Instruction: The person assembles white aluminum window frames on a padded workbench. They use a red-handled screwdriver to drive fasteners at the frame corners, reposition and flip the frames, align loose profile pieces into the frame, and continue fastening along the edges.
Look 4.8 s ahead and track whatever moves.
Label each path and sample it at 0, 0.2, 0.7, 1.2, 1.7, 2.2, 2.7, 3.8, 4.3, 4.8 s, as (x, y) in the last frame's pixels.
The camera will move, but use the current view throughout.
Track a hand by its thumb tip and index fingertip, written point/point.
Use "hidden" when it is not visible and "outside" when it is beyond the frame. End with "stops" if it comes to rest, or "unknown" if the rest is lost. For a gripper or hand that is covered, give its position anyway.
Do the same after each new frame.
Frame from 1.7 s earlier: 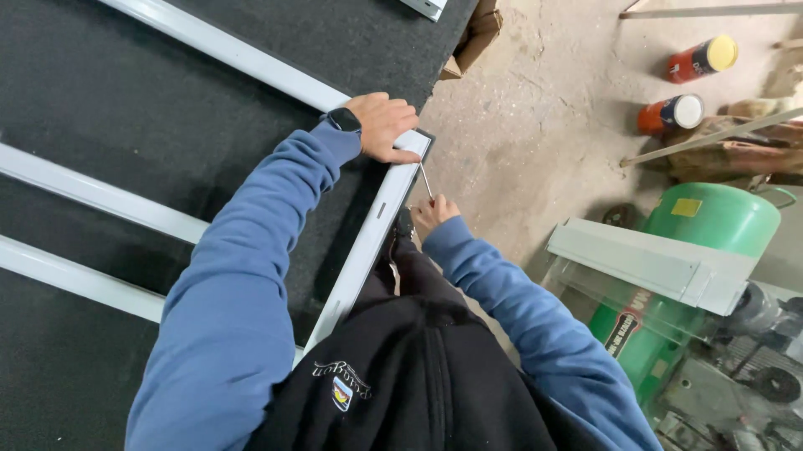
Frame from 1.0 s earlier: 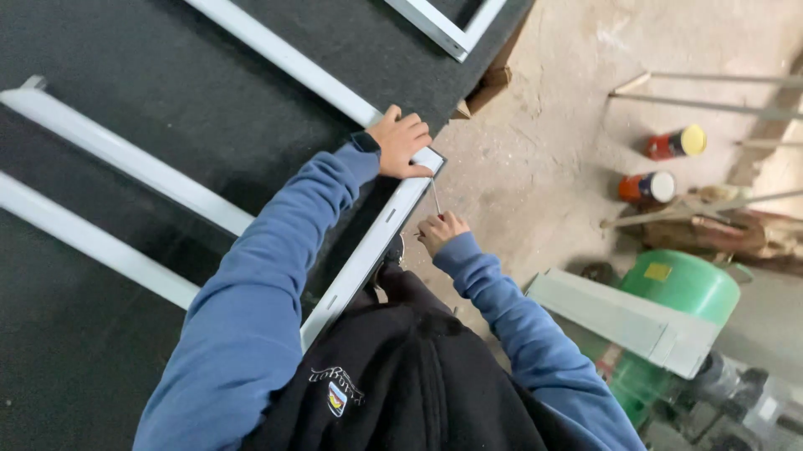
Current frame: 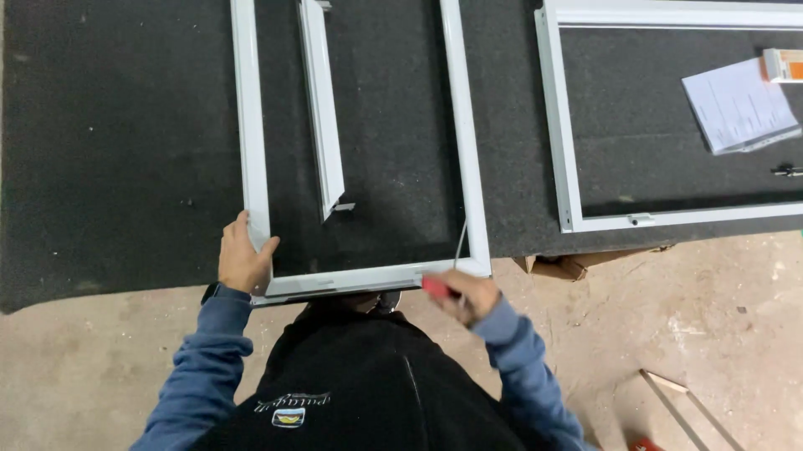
red T-handle screwdriver: (442, 284) (397, 201) (417, 209) stops
partly assembled white aluminum frame: (370, 279) (370, 279) (367, 297) (464, 340) outside outside outside (774, 241) (606, 370) (706, 405)
long white mitered aluminum profile: (458, 88) (458, 88) (429, 43) outside outside outside outside outside outside outside
left hand: (275, 242)/(244, 213) (277, 228)/(238, 198) (268, 198)/(244, 169) (343, 219)/(293, 167) (548, 329)/(517, 269) (615, 300)/(598, 244) (612, 228)/(615, 215) unknown
right hand: (433, 298)/(427, 276) (396, 218)/(390, 197) (467, 173)/(486, 153) (727, 337)/outside outside outside outside outside outside outside

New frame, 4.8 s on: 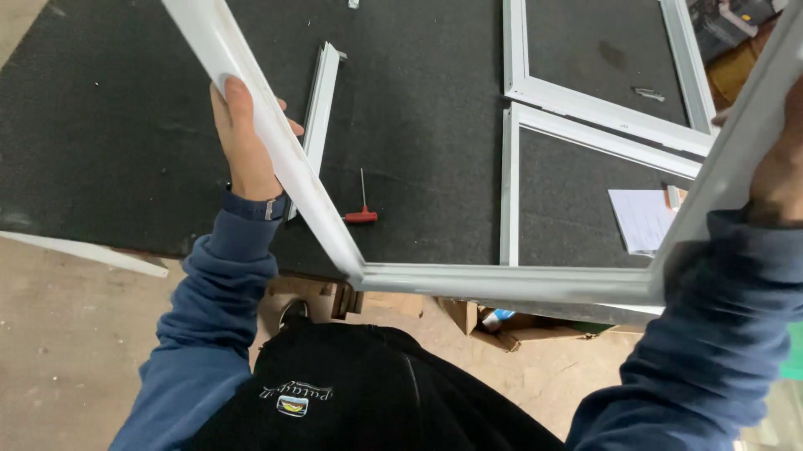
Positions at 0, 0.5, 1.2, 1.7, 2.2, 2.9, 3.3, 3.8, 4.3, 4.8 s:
partly assembled white aluminum frame: (504, 282) (624, 209) (631, 235) (314, 119) (211, 261) (298, 283) (306, 291) (309, 283) (306, 279) (303, 272)
long white mitered aluminum profile: (759, 113) outside hidden hidden (92, 31) (225, 80) (233, 85) (232, 124) (224, 147) (230, 119)
left hand: (236, 90)/(252, 76) (253, 119)/(271, 110) (432, 34)/outside (316, 35)/outside (163, 262)/(93, 192) (237, 279)/(227, 264) (191, 269)/(189, 274) (213, 201)/(195, 198) (215, 210)/(198, 206) (209, 222)/(190, 223)

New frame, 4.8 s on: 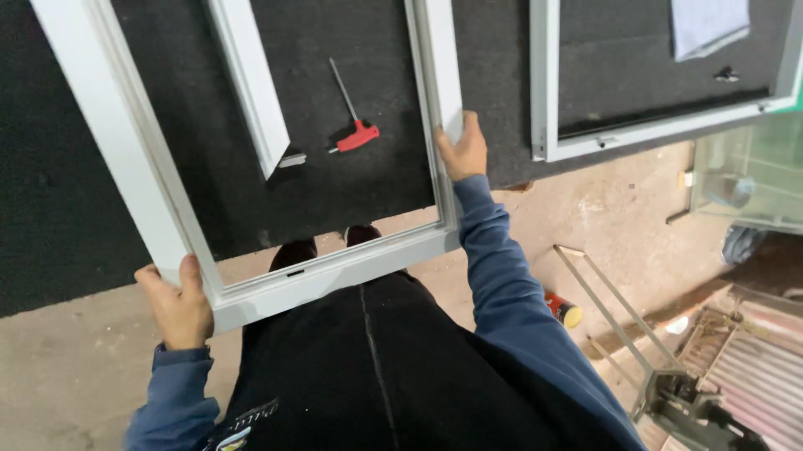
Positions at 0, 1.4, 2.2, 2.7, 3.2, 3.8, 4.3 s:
red T-handle screwdriver: (356, 134) (356, 134) (356, 134) (353, 154) (291, 302) (282, 299) (292, 282)
partly assembled white aluminum frame: (336, 273) (349, 266) (324, 249) (320, 249) (317, 264) (300, 274) (304, 274)
long white mitered aluminum profile: (107, 100) (135, 135) (101, 84) (129, 146) (116, 174) (100, 179) (91, 157)
left hand: (191, 259)/(166, 264) (207, 258)/(169, 265) (166, 211)/(117, 190) (189, 284)/(173, 268) (169, 293)/(169, 272) (162, 299)/(164, 280) (164, 302)/(168, 278)
right hand: (439, 129)/(458, 118) (435, 137)/(452, 113) (426, 117)/(451, 94) (349, 181)/(344, 166) (258, 320)/(249, 304) (250, 308)/(243, 295) (257, 291)/(246, 277)

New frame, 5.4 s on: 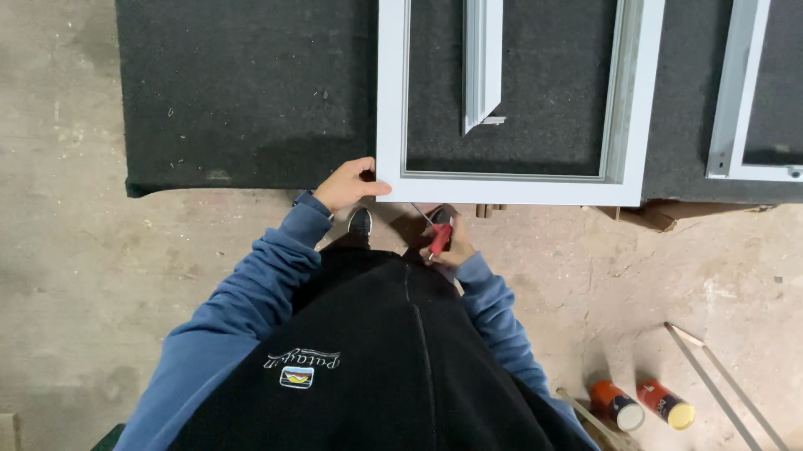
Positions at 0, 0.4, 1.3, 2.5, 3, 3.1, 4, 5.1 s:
red T-handle screwdriver: (438, 237) (438, 237) (439, 237) (465, 237) (361, 121) (346, 122) (320, 131) (323, 147)
partly assembled white aluminum frame: (508, 190) (509, 191) (506, 192) (493, 188) (434, 194) (395, 190) hidden hidden
long white mitered aluminum profile: (393, 56) (395, 59) (394, 55) (393, 38) outside outside outside outside
left hand: (389, 189)/(387, 180) (391, 189)/(391, 178) (388, 189)/(388, 169) (384, 185)/(383, 166) (407, 194)/(399, 186) (396, 188)/(387, 185) (354, 174)/(356, 178) (365, 174)/(363, 171)
right hand: (422, 249)/(443, 216) (432, 244)/(424, 223) (435, 238)/(436, 219) (467, 245)/(447, 229) (339, 139)/(323, 138) (329, 147)/(316, 147) (300, 151)/(293, 152) (297, 154)/(289, 157)

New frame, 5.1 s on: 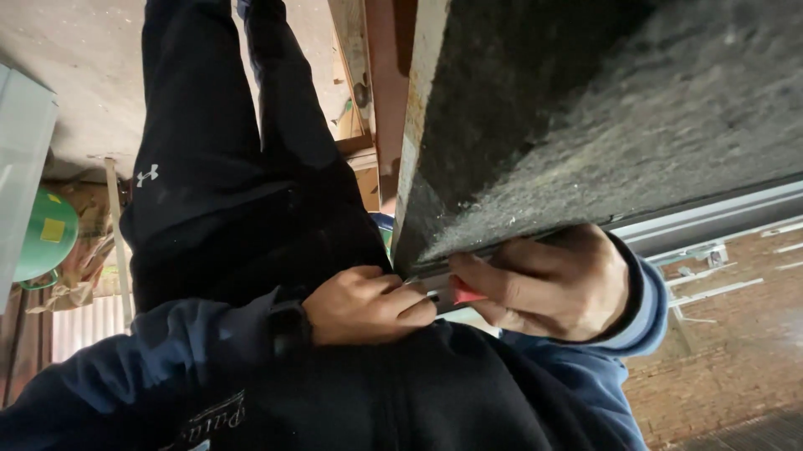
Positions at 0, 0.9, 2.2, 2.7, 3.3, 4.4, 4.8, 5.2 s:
red T-handle screwdriver: (468, 292) (463, 302) (471, 332) (452, 331) (370, 319) (386, 320) (420, 346) (415, 331)
long white mitered aluminum profile: (715, 223) (741, 228) (651, 252) stops
left hand: (412, 312)/(415, 303) (426, 332)/(424, 306) (458, 325)/(459, 292) (441, 348)/(452, 326) (352, 331)/(379, 315) (366, 308)/(385, 309) (398, 329)/(404, 327) (392, 324)/(400, 325)
right hand: (467, 300)/(459, 265) (469, 303)/(455, 280) (528, 342)/(611, 350) (372, 316)/(440, 291) (359, 304)/(413, 300) (430, 309)/(429, 286) (430, 308)/(437, 275) (416, 294)/(427, 283)

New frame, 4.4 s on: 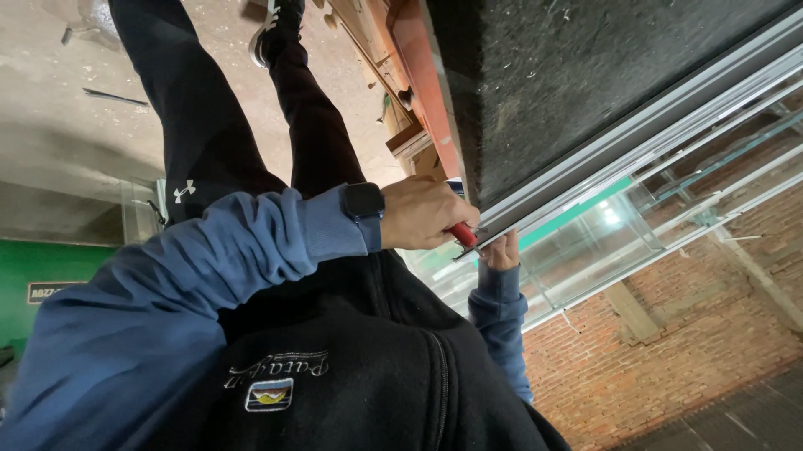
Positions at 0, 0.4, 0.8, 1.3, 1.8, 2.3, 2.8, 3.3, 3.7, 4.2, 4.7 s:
red T-handle screwdriver: (463, 234) (488, 242) (483, 236) (482, 237) (477, 249) (534, 251) (579, 209) (616, 165) (539, 315) (481, 321) (490, 268)
partly assembled white aluminum frame: hidden hidden hidden (471, 260) (517, 306) (495, 293) (492, 301) (505, 288) (512, 307) (505, 297) (487, 244)
long white mitered aluminum profile: (652, 132) (652, 132) (652, 132) (652, 132) (652, 132) (610, 161) (621, 146) (648, 128) (655, 153) stops
left hand: (450, 231)/(461, 229) (472, 237)/(475, 235) (468, 236)/(473, 236) (473, 248)/(482, 244) (476, 262)/(480, 257) (527, 259)/(558, 241) (554, 216)/(590, 211) (603, 176)/(620, 161) (542, 313)/(553, 308) (472, 327)/(501, 317) (475, 251)/(496, 243)
right hand: (503, 234)/(497, 219) (502, 233)/(501, 208) (491, 230)/(497, 219) (490, 221)/(484, 220) (479, 221)/(463, 228) (457, 260)/(465, 249) (453, 277)/(476, 269) (485, 263)/(509, 257) (469, 299)/(502, 301) (483, 315)/(498, 296) (495, 262)/(500, 262)

